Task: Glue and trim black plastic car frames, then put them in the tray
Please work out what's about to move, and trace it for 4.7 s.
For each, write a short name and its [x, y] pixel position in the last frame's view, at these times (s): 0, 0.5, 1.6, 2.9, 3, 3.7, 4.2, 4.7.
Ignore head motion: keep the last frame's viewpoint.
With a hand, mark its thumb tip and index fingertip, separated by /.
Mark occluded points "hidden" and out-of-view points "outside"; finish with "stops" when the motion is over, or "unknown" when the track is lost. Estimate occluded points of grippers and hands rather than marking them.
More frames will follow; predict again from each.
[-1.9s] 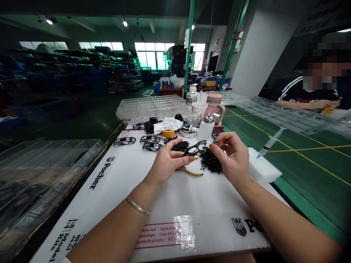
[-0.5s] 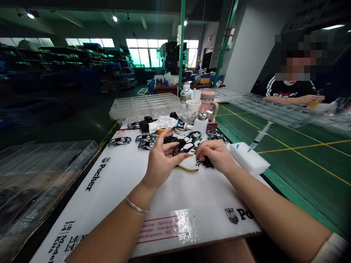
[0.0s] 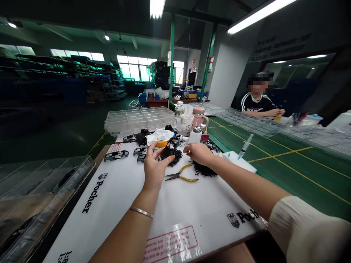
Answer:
black plastic car frame: [171, 148] [171, 151] [191, 165] [190, 165] [189, 165] [187, 160] [190, 163] [200, 169]
small black plastic part: hidden hidden [191, 149] [194, 143] [192, 143] [191, 153] [188, 157] [199, 164]
left hand: [174, 155]/[157, 142] [177, 158]/[159, 142] [183, 168]/[190, 149] [184, 166]/[187, 157] [183, 166]/[187, 157] [179, 161]/[184, 152] [182, 162]/[191, 152] [189, 168]/[200, 163]
right hand: [187, 155]/[185, 154] [180, 156]/[183, 155] [195, 148]/[192, 146] [195, 145]/[193, 144] [195, 145]/[192, 143] [194, 151]/[191, 151] [193, 156]/[189, 158] [202, 167]/[201, 163]

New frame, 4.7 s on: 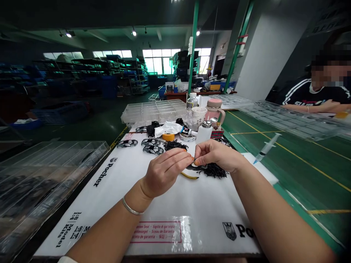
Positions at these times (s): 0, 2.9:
black plastic car frame: [194, 166] [180, 147]
left hand: [183, 164]/[193, 159] [172, 150]/[172, 139]

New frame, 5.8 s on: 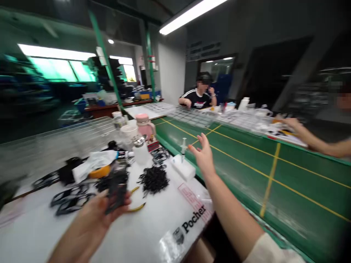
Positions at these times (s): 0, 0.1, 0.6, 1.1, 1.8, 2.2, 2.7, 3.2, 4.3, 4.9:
black plastic car frame: [117, 188] [125, 199] [138, 197] [131, 195] [135, 195] stops
glue syringe with blue tip: [183, 149] [183, 149] [188, 141] [138, 173] [148, 187] [148, 187] [146, 187] [148, 186] [149, 187] [168, 158]
left hand: [103, 196]/[119, 194] [114, 204]/[126, 199] [140, 210]/[135, 198] [135, 205]/[131, 197] [135, 205]/[133, 200] [136, 206]/[134, 199] [136, 205]/[133, 200] [135, 205]/[133, 199] [135, 205]/[133, 200] [136, 208]/[131, 194]
right hand: [188, 145]/[200, 134] [184, 151]/[189, 139] [183, 147]/[189, 137] [150, 169]/[148, 178] [159, 175]/[156, 194] [157, 176]/[156, 194] [156, 176]/[155, 194] [157, 175]/[158, 192] [159, 180]/[158, 196] [187, 142]/[176, 155]

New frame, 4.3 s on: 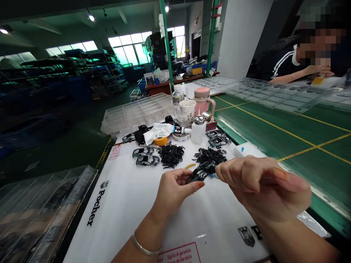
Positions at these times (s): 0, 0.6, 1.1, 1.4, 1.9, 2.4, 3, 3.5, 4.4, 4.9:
black plastic car frame: [201, 173] [201, 172] [213, 185] [214, 186] [213, 186] [214, 186] [213, 185] [212, 185] [150, 148] [140, 144]
glue syringe with blue tip: [252, 178] [284, 144] [266, 165] [260, 171] [260, 174] [259, 174] [261, 174] [261, 175] [268, 153] [270, 144]
left hand: [206, 184]/[197, 175] [204, 185]/[195, 169] [198, 186]/[205, 178] [197, 186]/[207, 182] [198, 186]/[206, 183] [198, 186]/[206, 182] [199, 185]/[204, 181] [198, 184]/[205, 180] [153, 155]/[150, 154] [145, 152]/[138, 150]
right hand: [287, 176]/[263, 193] outside/[303, 143] [304, 145]/[275, 171] [290, 158]/[269, 181] [288, 161]/[268, 182] [291, 162]/[270, 184] [295, 161]/[273, 184] [292, 167]/[272, 189] unknown

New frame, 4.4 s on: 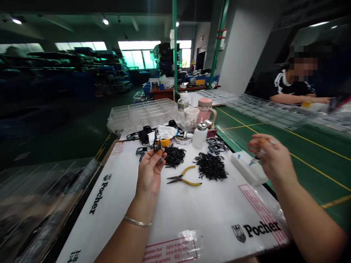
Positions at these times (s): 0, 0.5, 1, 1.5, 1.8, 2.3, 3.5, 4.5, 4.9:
black plastic car frame: [157, 145] [149, 141] [157, 143] [169, 153] [182, 161] [188, 165] [193, 168] [169, 148] [167, 156]
glue syringe with blue tip: [258, 158] [261, 152] stops
small black plastic part: hidden hidden hidden [185, 148] [201, 146] [187, 158] [192, 160] hidden hidden
left hand: [161, 151]/[156, 151] [154, 148]/[146, 146] [162, 152]/[151, 146] [170, 158]/[161, 147] [174, 163]/[179, 155] [178, 166]/[185, 161] [183, 170]/[190, 164] [171, 155]/[162, 152] [170, 155]/[166, 156]

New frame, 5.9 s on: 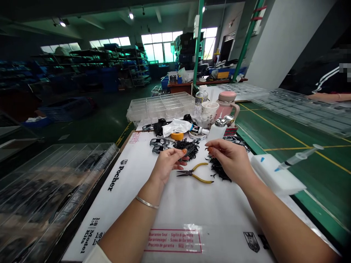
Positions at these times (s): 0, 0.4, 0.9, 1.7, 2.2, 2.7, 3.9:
black plastic car frame: [183, 153] [187, 154] [191, 157] [191, 163] [193, 163] [192, 157] [192, 155]
left hand: [188, 149]/[185, 154] [194, 154]/[188, 156] [197, 158]/[190, 159] [192, 154]/[194, 163] [197, 158]/[194, 164] [196, 158]/[190, 156] [195, 154]/[194, 156]
right hand: [210, 148]/[207, 146] [207, 150]/[204, 151] [203, 155]/[199, 158] [205, 158]/[197, 161] [201, 158]/[197, 159] [200, 156]/[196, 160] [207, 155]/[200, 156]

